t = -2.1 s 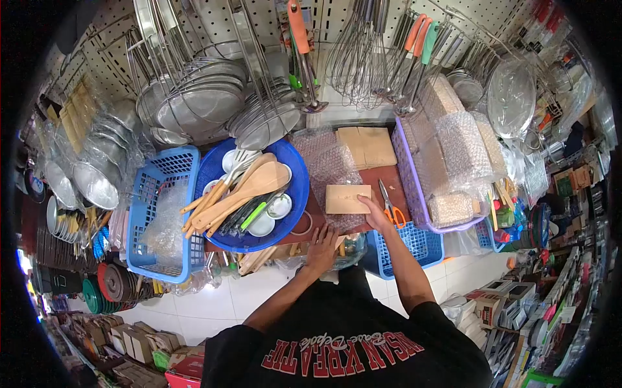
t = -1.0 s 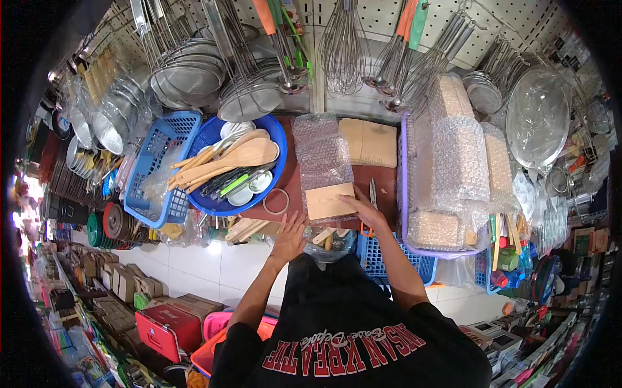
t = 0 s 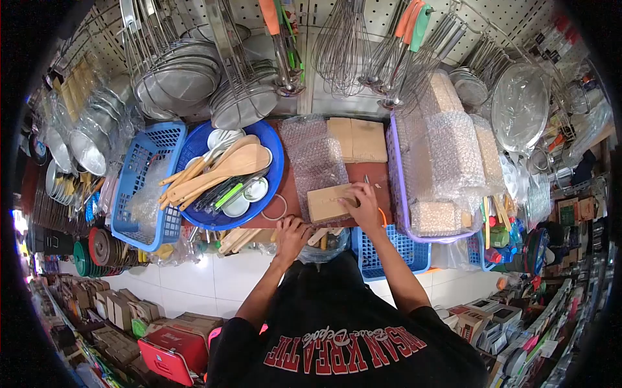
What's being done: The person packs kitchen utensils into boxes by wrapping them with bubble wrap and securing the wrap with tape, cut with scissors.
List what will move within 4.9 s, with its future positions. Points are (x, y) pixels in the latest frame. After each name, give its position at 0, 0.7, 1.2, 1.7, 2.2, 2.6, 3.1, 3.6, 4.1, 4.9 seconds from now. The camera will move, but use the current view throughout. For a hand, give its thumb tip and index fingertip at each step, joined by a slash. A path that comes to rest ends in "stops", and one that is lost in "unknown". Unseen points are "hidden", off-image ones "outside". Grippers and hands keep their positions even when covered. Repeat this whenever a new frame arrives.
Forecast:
bubble wrap sheet: (316, 164) (316, 164) (316, 164) (316, 160) (314, 162) (316, 171) (318, 175) (318, 175) (321, 171) (321, 176)
left hand: (310, 231)/(308, 226) (309, 225)/(307, 221) (325, 224)/(322, 200) (322, 221)/(319, 199) (325, 225)/(318, 198) (327, 235)/(317, 205) (321, 234)/(311, 206) (339, 254)/(342, 229) (335, 228)/(337, 205) (334, 216)/(339, 194)
right hand: (341, 202)/(348, 188) (343, 219)/(339, 197) (344, 218)/(339, 198) (341, 217)/(338, 193) (343, 222)/(332, 195) (347, 232)/(331, 203) (345, 231)/(332, 212) (343, 222)/(328, 209) (338, 205)/(331, 202) (334, 197)/(332, 197)

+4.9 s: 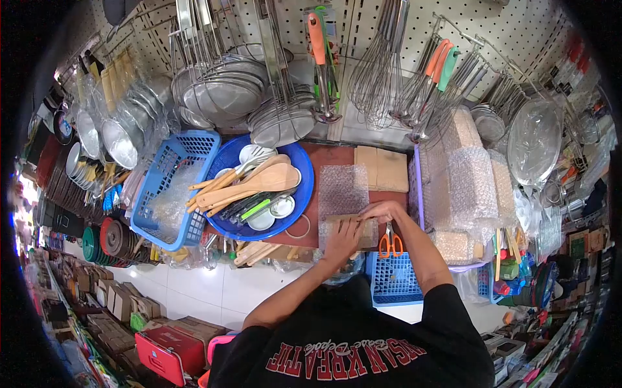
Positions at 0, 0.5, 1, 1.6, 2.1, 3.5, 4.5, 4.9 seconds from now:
left hand: (355, 239)/(362, 218) (352, 232)/(356, 209) (360, 249)/(359, 216) (359, 249)/(357, 218) (359, 247)/(356, 218) (344, 240)/(337, 210) (342, 210)/(332, 210) (343, 208)/(330, 208)
right hand: (357, 221)/(354, 222) (350, 198)/(348, 191) (343, 204)/(338, 196) (341, 192)/(343, 181) (360, 247)/(356, 208) (361, 238)/(365, 211) (361, 210)/(361, 213) (362, 205)/(366, 189)

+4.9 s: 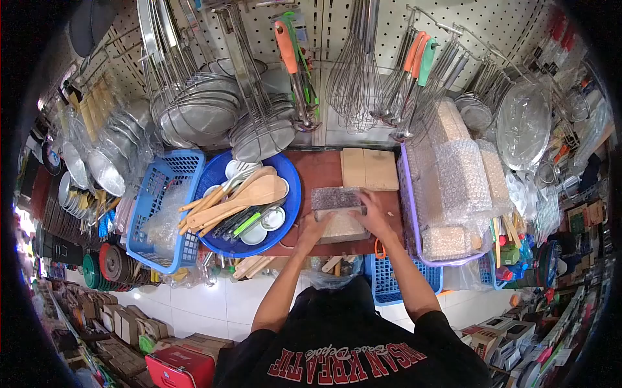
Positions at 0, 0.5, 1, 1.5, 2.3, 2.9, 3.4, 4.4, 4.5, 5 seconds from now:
small cardboard box: (341, 225) (342, 225) (342, 225) (336, 221) (345, 223) (348, 252) (347, 283) (347, 295) (351, 298) (395, 308)
bubble wrap sheet: (339, 214) (339, 213) (339, 215) (337, 215) (343, 221) (347, 250) (347, 280) (347, 294) (351, 297) (395, 310)
left hand: (333, 214)/(321, 215) (335, 215)/(317, 213) (332, 215)/(315, 213) (333, 250)/(317, 237) (335, 231)/(337, 228) (347, 277)/(329, 243) (346, 330)/(344, 277) (343, 333)/(342, 281) (346, 334)/(345, 283) (389, 342)/(390, 297)
right hand: (352, 210)/(355, 192) (345, 244)/(340, 207) (346, 244)/(339, 207) (339, 239)/(342, 204) (346, 224)/(345, 219) (355, 270)/(355, 237) (363, 319)/(358, 260) (370, 329)/(355, 265) (374, 330)/(357, 270) (415, 332)/(408, 298)

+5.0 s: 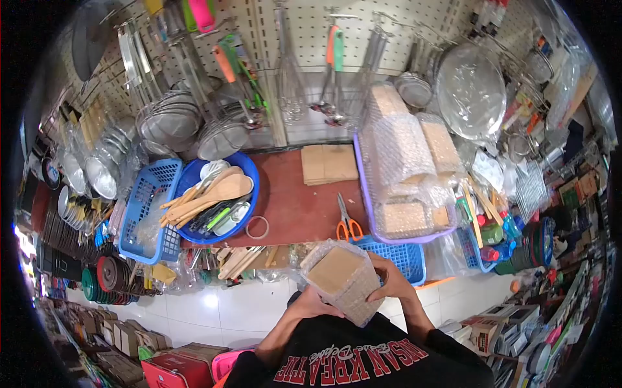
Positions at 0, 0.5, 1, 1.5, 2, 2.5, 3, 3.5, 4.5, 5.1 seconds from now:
small cardboard box: (342, 279) (401, 299) (404, 281) (439, 256) (483, 241) (488, 201) (477, 168) (465, 163) (455, 164) (451, 162)
bubble wrap sheet: (342, 281) (401, 300) (404, 281) (439, 256) (483, 241) (488, 201) (477, 168) (465, 163) (455, 164) (451, 162)
left hand: (342, 316)/(340, 270) (394, 328)/(390, 292) (397, 300)/(383, 271) (421, 277)/(407, 248) (474, 261)/(461, 236) (473, 217)/(457, 201) (466, 179)/(469, 162) (461, 180)/(467, 162) stops
right hand: (363, 302)/(353, 268) (420, 311)/(399, 287) (420, 284)/(406, 265) (466, 290)/(448, 247) (480, 275)/(474, 233) (487, 214)/(472, 206) (478, 167)/(462, 166) (465, 161)/(448, 162) (457, 165)/(442, 171) (456, 167)/(441, 168)

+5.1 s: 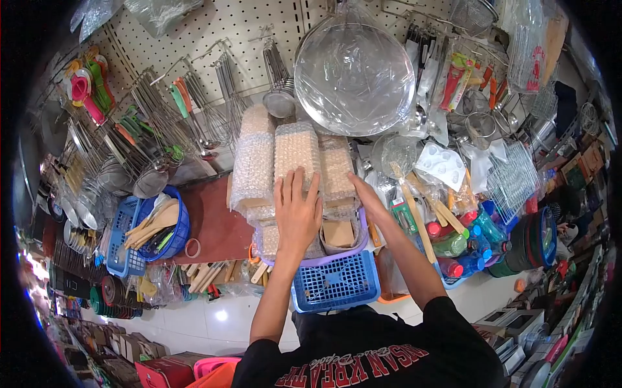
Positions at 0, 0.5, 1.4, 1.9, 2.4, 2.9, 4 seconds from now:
left hand: (317, 199)/(317, 174) (325, 219)/(329, 201) (354, 258)/(354, 238) (355, 256)/(357, 236) (334, 254)/(337, 245) (257, 269)/(262, 265) (226, 246)/(226, 238)
right hand: (350, 174)/(346, 177) (362, 172)/(354, 176) (347, 177)/(347, 175) (356, 177)/(352, 176) (364, 177)/(363, 174) (317, 238)/(317, 239) (232, 214)/(233, 197)

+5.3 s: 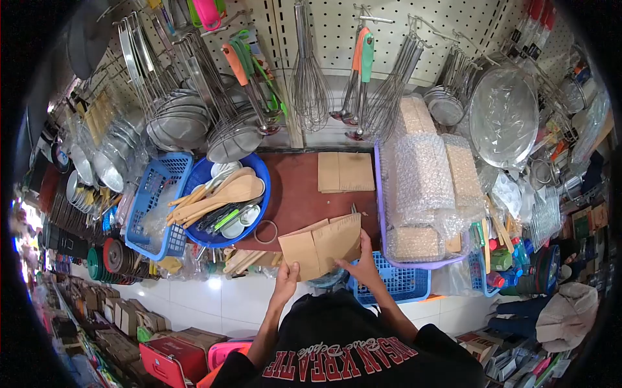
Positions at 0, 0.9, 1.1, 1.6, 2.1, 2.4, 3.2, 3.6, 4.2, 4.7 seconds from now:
folding cardboard box: (321, 246) (332, 238) (328, 230) (319, 228) (310, 226) (311, 228) (309, 227) (310, 229) (311, 229) (300, 228)
left hand: (296, 263)/(296, 252) (304, 248)/(297, 233) (303, 236)/(300, 223) (302, 225)/(299, 212) (295, 222)/(293, 210) (294, 228)/(296, 217) (298, 236)/(292, 222) (289, 232)/(289, 219) (273, 246)/(272, 242) (275, 257)/(271, 251)
right hand: (334, 263)/(359, 228) (338, 254)/(363, 231) (329, 251)/(353, 228) (323, 248)/(346, 228) (321, 244)/(332, 226) (324, 242)/(332, 226) (325, 236)/(332, 221) (328, 237)/(333, 221) (327, 236)/(333, 221) (319, 242)/(330, 223)

